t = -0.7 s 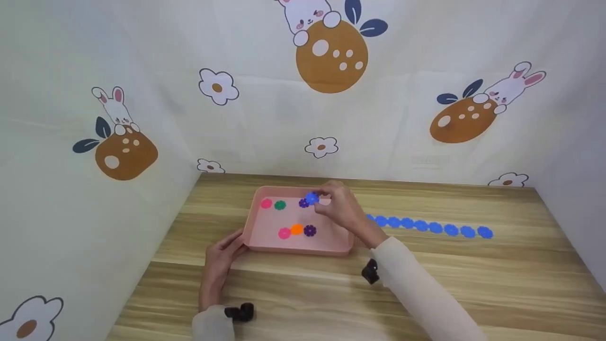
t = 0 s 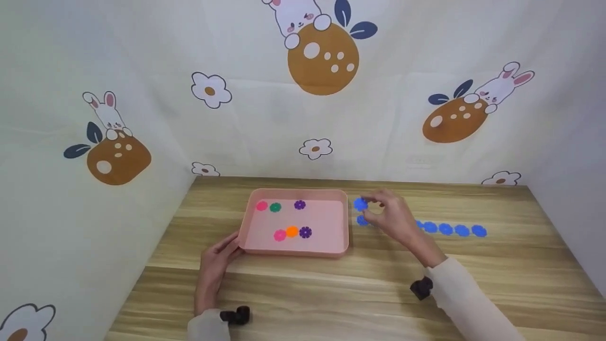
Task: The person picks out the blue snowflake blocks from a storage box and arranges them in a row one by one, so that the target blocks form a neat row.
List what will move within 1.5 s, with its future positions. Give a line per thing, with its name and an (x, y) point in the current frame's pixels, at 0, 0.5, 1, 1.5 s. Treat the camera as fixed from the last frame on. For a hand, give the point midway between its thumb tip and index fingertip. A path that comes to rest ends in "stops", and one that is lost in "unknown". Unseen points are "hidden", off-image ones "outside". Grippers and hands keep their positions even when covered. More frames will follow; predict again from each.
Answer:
blue snowflake block: (360, 204) (403, 205) (443, 209) (478, 214)
right hand: (358, 206) (401, 209) (444, 211) (478, 217)

